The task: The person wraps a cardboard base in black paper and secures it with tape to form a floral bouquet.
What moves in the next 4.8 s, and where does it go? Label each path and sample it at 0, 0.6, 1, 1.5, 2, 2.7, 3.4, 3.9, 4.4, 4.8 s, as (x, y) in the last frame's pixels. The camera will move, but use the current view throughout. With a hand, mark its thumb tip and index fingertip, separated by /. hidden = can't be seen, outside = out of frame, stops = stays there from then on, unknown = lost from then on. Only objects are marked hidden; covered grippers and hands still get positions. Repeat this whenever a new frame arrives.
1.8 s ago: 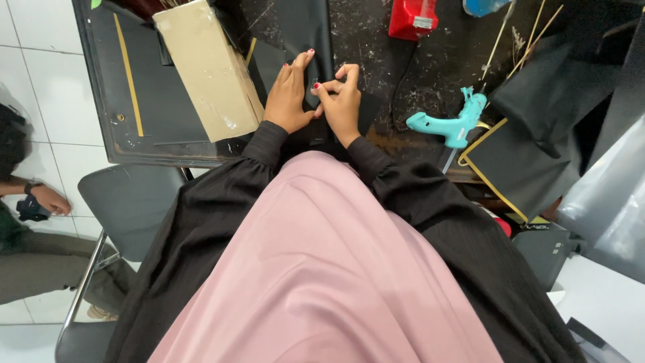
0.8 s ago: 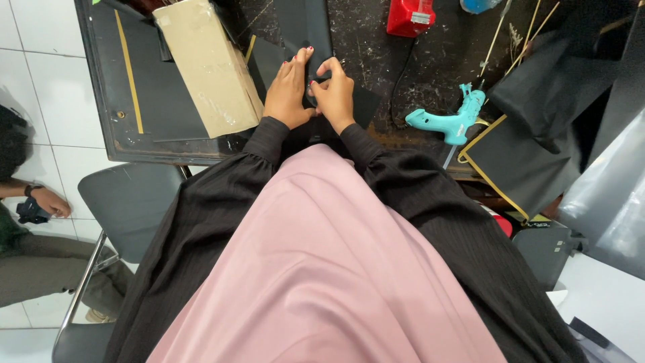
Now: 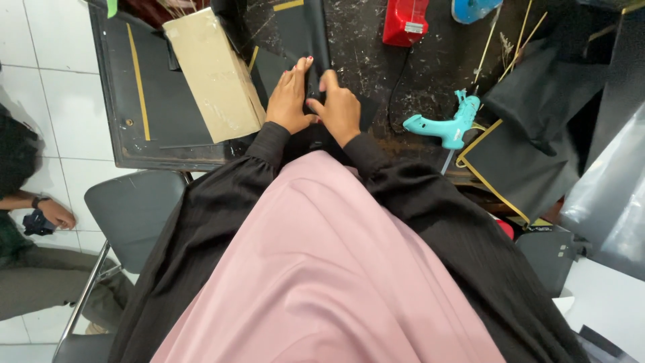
folded black wrapping paper with gold edge: (309, 48) (312, 65) (319, 66) (333, 65) (328, 63) (318, 68) stops
left hand: (317, 121)/(308, 61) (304, 38)/(294, 29) (311, 9)/outside (321, 105)/(311, 77) (321, 103)/(326, 89) (321, 103)/(320, 86) (319, 106)/(320, 94) (320, 99)/(318, 91) stops
right hand: (312, 100)/(326, 89) (335, 113)/(345, 93) (327, 135)/(338, 96) (340, 99)/(354, 77) (330, 103)/(331, 88) (330, 103)/(333, 87) (328, 108)/(334, 94) (329, 103)/(335, 97) (330, 101)/(334, 93) (329, 105)/(333, 91)

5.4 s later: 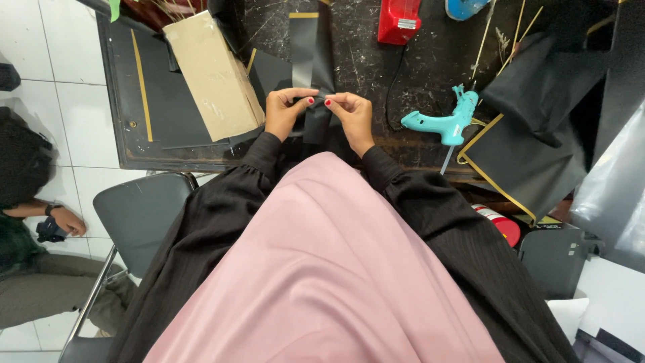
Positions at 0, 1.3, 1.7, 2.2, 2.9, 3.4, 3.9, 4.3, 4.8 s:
folded black wrapping paper with gold edge: (313, 71) (314, 67) (307, 69) (295, 60) outside outside outside outside outside
flower bouquet with cardboard base: (200, 43) (200, 43) (200, 43) (200, 43) (177, 11) (181, 11) stops
left hand: (317, 98)/(318, 91) (310, 92)/(293, 81) (316, 96)/(308, 90) (282, 90)/(280, 79) (226, 66)/(193, 20) (231, 65)/(207, 30) (232, 65)/(207, 31) (233, 67)/(212, 32) (232, 67)/(211, 26)
right hand: (324, 100)/(325, 94) (326, 97)/(340, 91) (323, 103)/(335, 73) (317, 90)/(320, 96) (215, 28)/(224, 29) (213, 29)/(216, 18) (210, 25)/(227, 25) (217, 27)/(220, 25) (218, 28)/(219, 27)

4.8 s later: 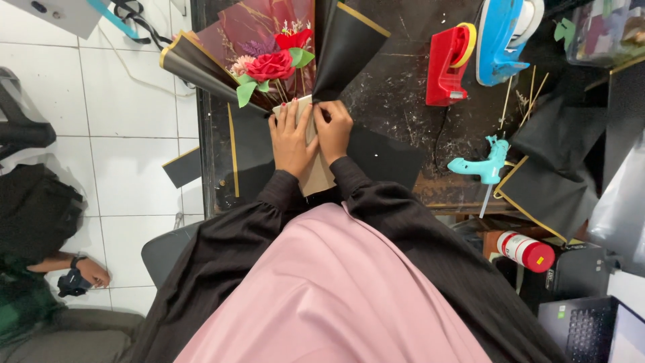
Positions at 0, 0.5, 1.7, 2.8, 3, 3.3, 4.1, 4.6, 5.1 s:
folded black wrapping paper with gold edge: (345, 52) (358, 58) (348, 53) (425, 141) (442, 141) (451, 147) (433, 152) (437, 146) (412, 134)
flower bouquet with cardboard base: (288, 94) (288, 92) (276, 95) (340, 91) (347, 92) (358, 98) (368, 96) (374, 92) (379, 88)
left hand: (321, 132)/(311, 103) (324, 130)/(307, 101) (316, 141)/(252, 128) (383, 147)/(313, 111) (382, 153)/(315, 119) (395, 151)/(321, 120) (409, 165)/(347, 141) (479, 188)/(474, 185) (487, 175)/(433, 139)
right hand: (317, 105)/(318, 104) (313, 102)/(316, 98) (297, 111)/(312, 92) (362, 125)/(378, 117) (375, 125)/(387, 117) (386, 130)/(397, 120) (395, 131)/(397, 119) (398, 137)/(424, 124) (397, 143)/(426, 119)

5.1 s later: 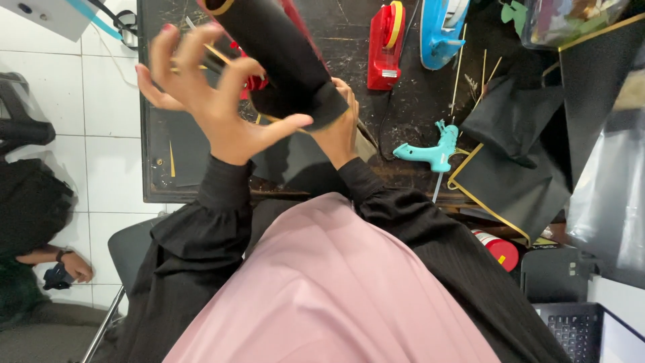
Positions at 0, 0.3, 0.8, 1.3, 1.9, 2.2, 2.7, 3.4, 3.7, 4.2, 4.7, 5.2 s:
folded black wrapping paper with gold edge: (314, 106) (323, 110) (323, 99) (288, 60) (382, 47) (384, 45) (393, 43) (384, 41) (385, 43) (384, 42) (379, 43) (380, 52)
flower bouquet with cardboard base: (282, 61) (287, 60) (280, 50) (264, 81) (304, 75) (307, 77) (314, 75) (307, 75) (307, 76) (305, 75) (304, 74) (306, 61)
left hand: (314, 113)/(257, 76) (312, 114)/(284, 107) (309, 107)/(288, 108) (264, 40)/(236, 49) (305, 124)/(267, 102) (313, 116)/(282, 94) (322, 120)/(288, 93) (319, 121)/(283, 98) (317, 121)/(285, 99) (317, 119)/(286, 100) (315, 120)/(283, 101) (316, 121)/(289, 105)
right hand: (302, 116)/(325, 89) (299, 108)/(326, 84) (296, 112)/(325, 93) (299, 113)/(323, 97) (324, 98)/(346, 80) (326, 95)/(344, 79) (334, 94)/(347, 89) (329, 97)/(344, 100) (331, 97)/(345, 101) (329, 95)/(340, 98) (324, 95)/(336, 95) (325, 101)/(346, 88)

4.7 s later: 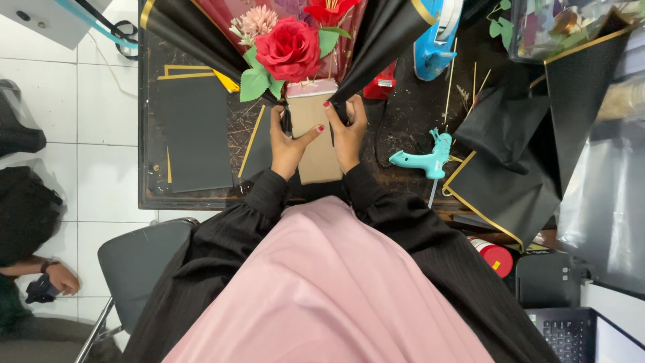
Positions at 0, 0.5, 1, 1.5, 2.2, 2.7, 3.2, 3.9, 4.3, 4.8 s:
folded black wrapping paper with gold edge: (379, 54) (379, 64) (389, 64) (397, 61) (401, 62) (396, 60) (380, 57) (374, 56) (373, 51) (377, 50)
flower bouquet with cardboard base: (306, 83) (308, 71) (324, 65) (329, 65) (329, 72) (329, 73) (322, 72) (312, 75) (314, 75) (322, 72)
left hand: (316, 127)/(285, 108) (317, 128)/(291, 113) (333, 126)/(305, 107) (339, 123)/(307, 103) (340, 125)/(301, 98) (336, 112)/(338, 100) (331, 97)/(346, 92) (327, 94)/(338, 98) (330, 96)/(338, 99) (335, 103)/(342, 89)
right hand: (325, 103)/(337, 103) (325, 109)/(346, 97) (337, 105)/(353, 100) (344, 101)/(373, 77) (344, 101)/(374, 80) (345, 99)/(376, 77) (337, 100)/(362, 80) (333, 102)/(349, 87) (335, 103)/(348, 92) (342, 105)/(352, 96)

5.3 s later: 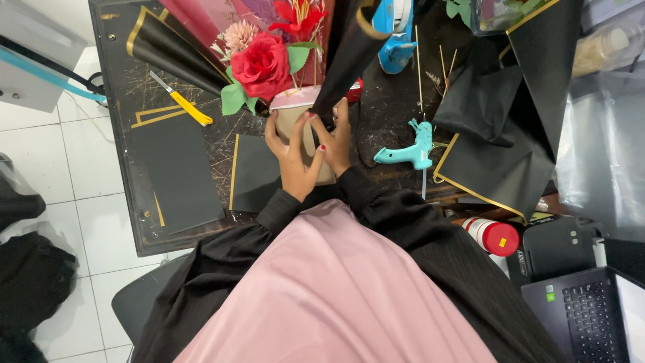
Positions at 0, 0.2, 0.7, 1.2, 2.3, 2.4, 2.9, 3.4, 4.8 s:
folded black wrapping paper with gold edge: (346, 67) (341, 71) (261, 66) (245, 81) (241, 91) (238, 93) (223, 99) (231, 91) (247, 98)
flower bouquet with cardboard base: (288, 87) (285, 87) (283, 91) (288, 95) (286, 111) (285, 113) (273, 119) (276, 115) (279, 116)
left hand: (323, 140)/(307, 116) (320, 138)/(303, 112) (287, 121)/(265, 114) (284, 126)/(267, 123) (275, 142)/(260, 137) (272, 142)/(255, 136) (261, 146)/(245, 144) (265, 142)/(249, 143) (271, 140)/(250, 134)
right hand: (310, 113)/(323, 102) (308, 115)/(323, 108) (306, 119)/(300, 108) (294, 117)/(325, 107) (308, 140)/(323, 112) (302, 144)/(319, 114) (296, 148)/(301, 124) (355, 76)/(355, 79) (283, 141)/(317, 106)

